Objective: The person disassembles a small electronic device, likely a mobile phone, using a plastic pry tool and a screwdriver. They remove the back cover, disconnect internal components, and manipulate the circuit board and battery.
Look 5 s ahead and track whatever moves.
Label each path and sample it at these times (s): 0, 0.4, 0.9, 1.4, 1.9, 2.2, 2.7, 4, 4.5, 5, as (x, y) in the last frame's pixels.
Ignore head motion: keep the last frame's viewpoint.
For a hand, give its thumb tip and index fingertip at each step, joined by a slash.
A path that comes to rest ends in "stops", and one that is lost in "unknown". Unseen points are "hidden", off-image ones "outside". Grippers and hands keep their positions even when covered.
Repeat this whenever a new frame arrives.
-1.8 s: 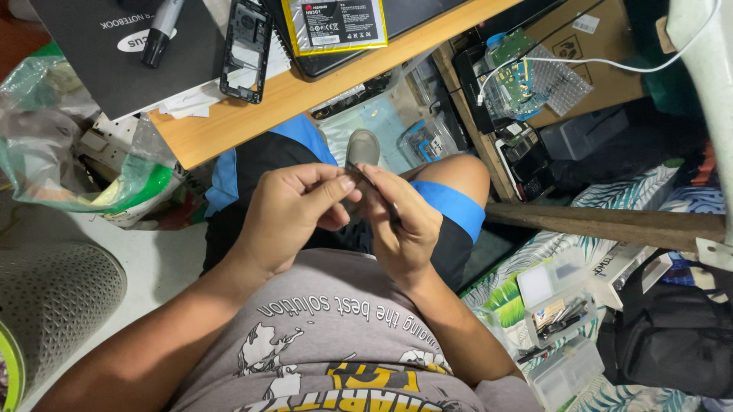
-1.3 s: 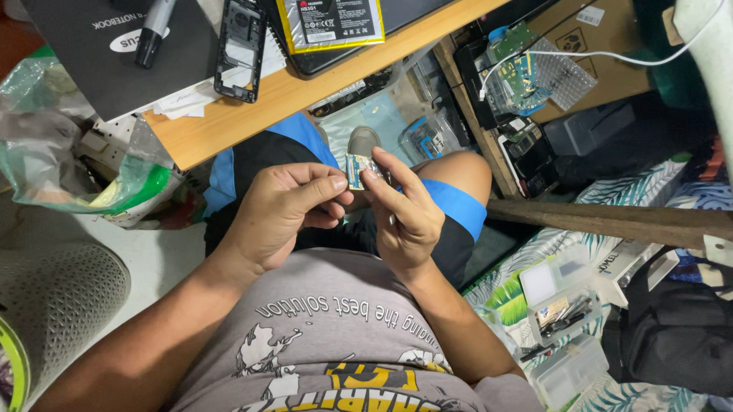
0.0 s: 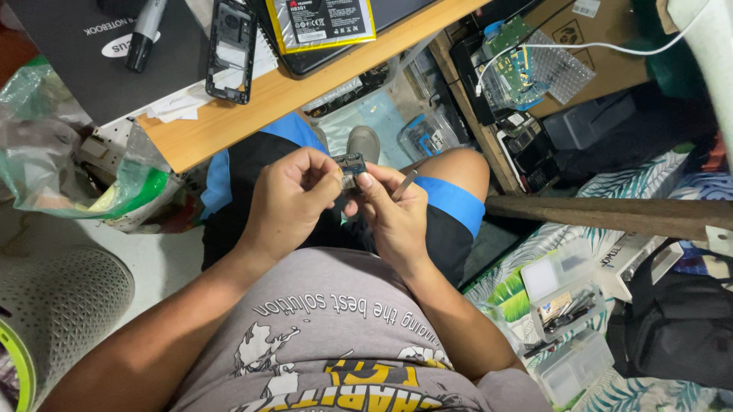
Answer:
small blue phone circuit board: (350, 171) (351, 170) (356, 161) (348, 165) (365, 160) (364, 161) (361, 162) (363, 169) (343, 163) (334, 168)
flat metal pry tool: (402, 189) (400, 185) (409, 176) (402, 188) (401, 182) (403, 181) (397, 180) (409, 185) (404, 179) (400, 172)
left hand: (339, 173)/(337, 180) (110, 145)/(105, 141) (97, 184)/(81, 171) (348, 178)/(332, 175) (339, 171)/(341, 171) (343, 180)/(339, 176) (337, 168)/(334, 167) (145, 204)/(129, 200) (320, 164)/(325, 156) (332, 169)/(325, 156)
right hand: (365, 178)/(356, 165) (375, 170)/(354, 162) (382, 165)/(359, 154) (366, 179)/(354, 167) (375, 171)/(364, 179) (375, 172)/(366, 182) (371, 173)/(364, 184) (370, 182)/(372, 182) (370, 176)/(374, 153) (362, 164)/(359, 162)

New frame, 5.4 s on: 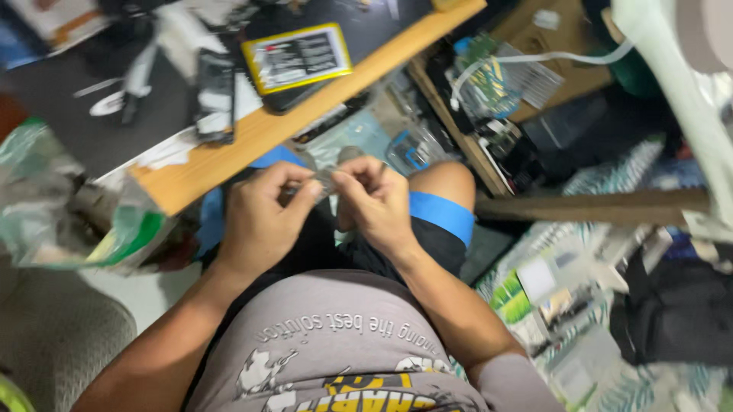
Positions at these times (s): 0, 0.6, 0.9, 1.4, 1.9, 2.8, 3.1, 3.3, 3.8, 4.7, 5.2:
small blue phone circuit board: (325, 180) (372, 168) (502, 160) hidden hidden hidden hidden hidden hidden hidden hidden
empty black phone frame: (214, 96) (214, 96) (214, 96) (214, 96) (214, 96) (233, 109) (229, 118) (214, 131) outside hidden hidden
flat metal pry tool: (437, 188) (510, 189) (536, 190) (523, 155) (472, 164) (354, 186) (348, 191) (348, 191) (349, 186) (370, 172) (527, 201)
left hand: (317, 185)/(309, 178) (346, 197)/(332, 154) (329, 217)/(324, 190) (327, 229)/(326, 216) (321, 228)/(317, 215) (244, 170)/(227, 147) (239, 172)/(221, 157) (217, 186)/(197, 168) (46, 243)/(7, 254) (96, 219)/(91, 220) (242, 291)/(230, 286)
right hand: (343, 178)/(342, 179) (403, 168)/(399, 166) (522, 170)/(515, 168) (525, 129)/(513, 132) (471, 134)/(479, 134) (340, 193)/(342, 194) (335, 198)/(338, 202) (334, 197)/(337, 200) (335, 190)/(339, 194) (356, 177)/(354, 177) (516, 182)/(509, 181)

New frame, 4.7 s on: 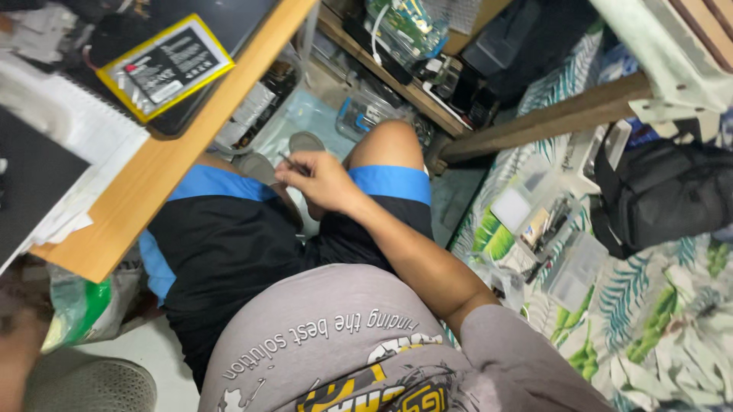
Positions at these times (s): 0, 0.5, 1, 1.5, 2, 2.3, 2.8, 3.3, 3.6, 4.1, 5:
flat metal pry tool: (294, 165) (466, 142) hidden hidden hidden hidden (509, 110) (334, 138) (142, 168) (145, 157) (160, 154)
black phone body with white label: hidden hidden (458, 73) (458, 73) (458, 73) (459, 75) (477, 84) (140, 178) (25, 185) (37, 189) (80, 190)
phone shell with green keypad circuit board: hidden hidden hidden hidden hidden hidden hidden hidden (31, 147) (17, 141) (17, 140)
left hand: (32, 303)/(30, 306) (206, 326)/(194, 325) (256, 247)/(244, 265) (215, 254)/(204, 274) (232, 243)/(210, 269) (231, 245)/(209, 271) (249, 230)/(232, 248) (155, 220)/(140, 194) (34, 217)/(24, 199) (34, 227)/(16, 209) (67, 210)/(75, 179)
right hand: (280, 175)/(280, 176) (449, 126)/(442, 126) (448, 120)/(449, 116) (468, 73)/(472, 74) (458, 72)/(459, 89) (453, 74)/(458, 86) (482, 112)/(483, 109) (204, 196)/(197, 184) (98, 198)/(110, 197) (104, 181)/(103, 173) (117, 165)/(123, 176)

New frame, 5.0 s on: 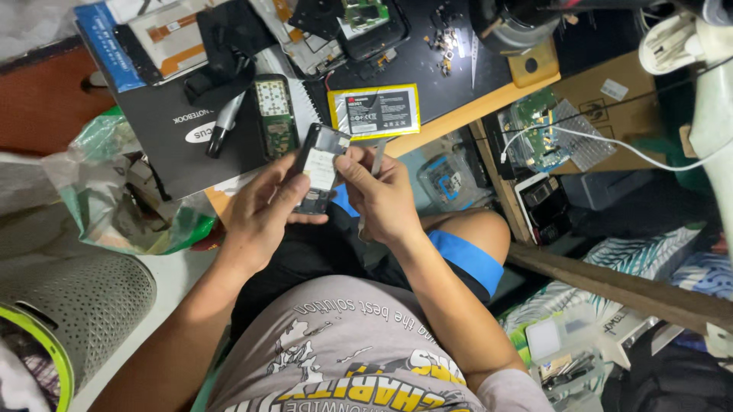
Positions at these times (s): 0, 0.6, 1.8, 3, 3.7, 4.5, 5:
flat metal pry tool: (376, 167) (395, 174) hidden hidden hidden (515, 52) (515, 52)
black phone body with white label: (320, 171) (293, 182) (322, 167) (243, 155) (327, 183) (363, 167) (373, 172)
black-handled screwdriver: hidden hidden hidden hidden outside (467, 186) (450, 187)
left hand: (304, 181)/(311, 155) (288, 183)/(297, 165) (309, 171)/(324, 146) (234, 153)/(261, 156) (307, 163)/(338, 168) (344, 158)/(363, 130) (360, 148)/(377, 129)
right hand: (345, 161)/(339, 168) (403, 133)/(378, 130) (496, 52)/(504, 26) (592, 370)/(595, 359) outside (470, 200)/(502, 197) (444, 201)/(478, 198)

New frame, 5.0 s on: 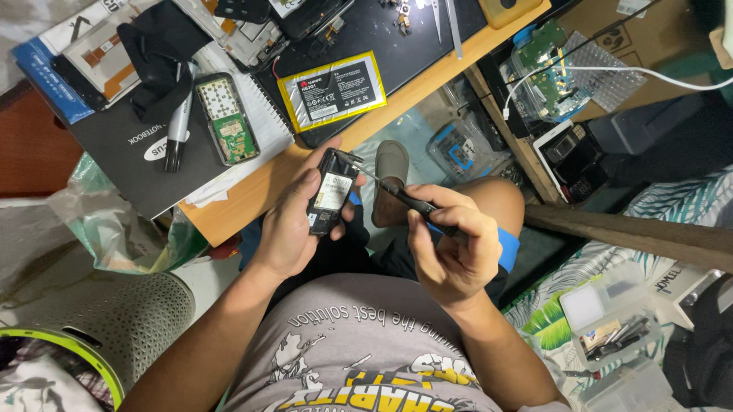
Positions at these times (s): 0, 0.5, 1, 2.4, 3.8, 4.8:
black-handled screwdriver: (412, 203) (413, 206) (416, 191) (404, 190) (399, 188) (397, 189)
right hand: (411, 216)/(443, 214) (410, 216)/(440, 217) (430, 195)/(435, 194) (402, 195)/(411, 184) (395, 195)/(404, 183) (393, 196)/(401, 182)

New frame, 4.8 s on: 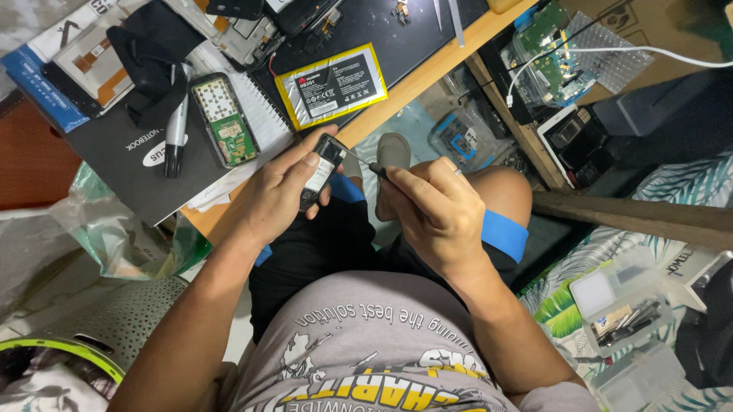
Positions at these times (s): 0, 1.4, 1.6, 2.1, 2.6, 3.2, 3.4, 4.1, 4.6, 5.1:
black phone body with white label: (321, 172) (304, 200) (300, 221) (309, 253) (312, 252) (311, 248) (308, 250) (308, 250) (303, 241) (272, 204)
black-handled screwdriver: (389, 176) (374, 219) (363, 241) (362, 274) (360, 276) (358, 272) (355, 273) (356, 271) (347, 266) (371, 252)
left hand: (314, 157)/(333, 130) (328, 215)/(329, 190) (319, 230)/(321, 215) (322, 255)/(322, 244) (323, 259)/(323, 246) (321, 254)/(323, 241) (318, 255)/(322, 242) (319, 254)/(321, 242) (316, 242)/(323, 221) (236, 174)/(281, 152)
right hand: (385, 184)/(392, 169) (379, 230)/(374, 222) (375, 253)/(363, 248) (373, 276)/(361, 284) (362, 285)/(363, 282) (359, 280)/(362, 277) (355, 282)/(360, 280) (363, 277)/(362, 278) (352, 271)/(352, 264) (377, 273)/(378, 252)

